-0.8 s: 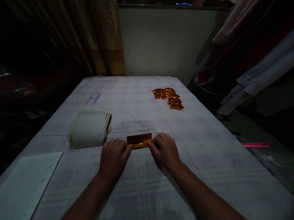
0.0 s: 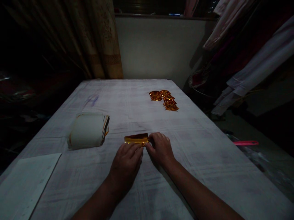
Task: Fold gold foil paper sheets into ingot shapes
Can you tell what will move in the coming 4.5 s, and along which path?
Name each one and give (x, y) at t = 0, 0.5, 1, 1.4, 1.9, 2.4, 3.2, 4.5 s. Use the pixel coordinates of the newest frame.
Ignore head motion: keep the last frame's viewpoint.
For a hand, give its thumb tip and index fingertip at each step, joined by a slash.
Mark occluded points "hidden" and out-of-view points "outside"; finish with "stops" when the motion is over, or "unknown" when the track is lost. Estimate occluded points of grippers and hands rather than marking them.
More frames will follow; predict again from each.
left hand: (139, 154)/(142, 148) (144, 163)/(146, 148) (144, 163)/(145, 148) (144, 163)/(145, 148) (145, 161)/(143, 148) (130, 163)/(130, 150) (129, 162)/(131, 149) (128, 147)/(128, 149)
right hand: (148, 142)/(148, 140) (148, 142)/(149, 141) (148, 144)/(145, 142) (145, 156)/(144, 142) (146, 156)/(146, 141) (146, 155)/(147, 141) (146, 159)/(146, 143) (150, 143)/(147, 137)

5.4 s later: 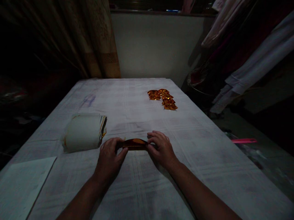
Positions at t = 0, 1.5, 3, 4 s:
gold foil paper sheet: (135, 144) (136, 153) (136, 148) (136, 147)
left hand: (124, 147)/(123, 143) (141, 137)/(152, 131) (129, 157)/(123, 162) (126, 152)/(124, 155)
right hand: (149, 145)/(147, 144) (155, 144)/(149, 136) (148, 152)/(149, 155) (148, 151)/(150, 154)

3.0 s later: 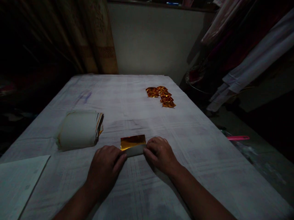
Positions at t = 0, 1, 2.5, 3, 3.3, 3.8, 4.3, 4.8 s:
left hand: (126, 155)/(121, 160) (123, 150)/(121, 153) (122, 172)/(126, 158) (120, 171)/(124, 159) (136, 171)/(139, 155) (122, 158)/(125, 153) (124, 154)/(125, 149) (121, 144)/(118, 147)
right hand: (145, 150)/(146, 153) (146, 148)/(148, 152) (138, 168)/(138, 150) (142, 171)/(141, 152) (143, 172)/(140, 153) (147, 154)/(142, 146) (145, 153)/(143, 148) (148, 145)/(146, 144)

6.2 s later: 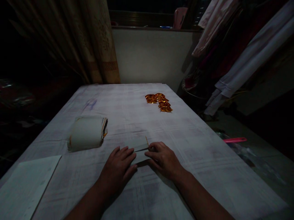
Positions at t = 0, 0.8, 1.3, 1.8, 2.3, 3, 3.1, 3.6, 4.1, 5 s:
gold foil paper sheet: (140, 153) (138, 150) (138, 150) (138, 149) (136, 147) stops
left hand: (134, 165)/(137, 156) (129, 154)/(131, 151) (131, 155)/(129, 160) (129, 154)/(131, 148) (144, 170)/(147, 157) stops
right hand: (149, 158)/(145, 155) (147, 149)/(148, 152) (147, 152)/(147, 153) (147, 150)/(148, 153) (147, 149)/(149, 153) (146, 148)/(149, 152) (146, 148)/(149, 152) (146, 149)/(148, 151) (146, 147)/(148, 146) (146, 149)/(144, 147)

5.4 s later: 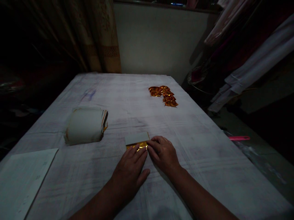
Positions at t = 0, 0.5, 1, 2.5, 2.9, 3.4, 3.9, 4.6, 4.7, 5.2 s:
left hand: (146, 168)/(150, 152) (145, 168)/(150, 153) (144, 167)/(148, 155) (125, 171)/(127, 155) (133, 165)/(136, 149) (131, 163)/(135, 149) (132, 164)/(136, 149) (132, 166)/(136, 152) (132, 166)/(135, 152) (133, 158)/(134, 158)
right hand: (149, 145)/(146, 143) (147, 146)/(145, 143) (152, 145)/(146, 143) (145, 155)/(146, 140) (146, 155)/(147, 140) (140, 163)/(140, 143) (136, 166)/(136, 146) (140, 160)/(140, 142) (144, 158)/(144, 141) (139, 159)/(135, 154)

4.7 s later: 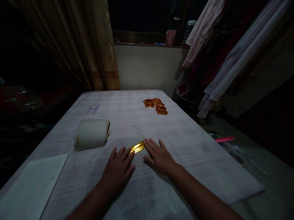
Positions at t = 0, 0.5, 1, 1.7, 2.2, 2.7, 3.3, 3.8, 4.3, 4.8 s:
left hand: (132, 165)/(135, 153) (133, 157)/(134, 157) (132, 156)/(132, 155) (131, 152)/(129, 155) (131, 151)/(129, 155) (131, 151)/(128, 155) (130, 151)/(128, 154) (128, 152)/(128, 153) (132, 154)/(136, 151) (117, 160)/(128, 154)
right hand: (143, 158)/(142, 144) (139, 159)/(135, 155) (137, 154)/(136, 155) (138, 152)/(138, 154) (138, 151)/(138, 153) (138, 151)/(138, 153) (135, 152)/(137, 152) (142, 154)/(139, 152) (139, 158)/(135, 152) (137, 161)/(135, 153)

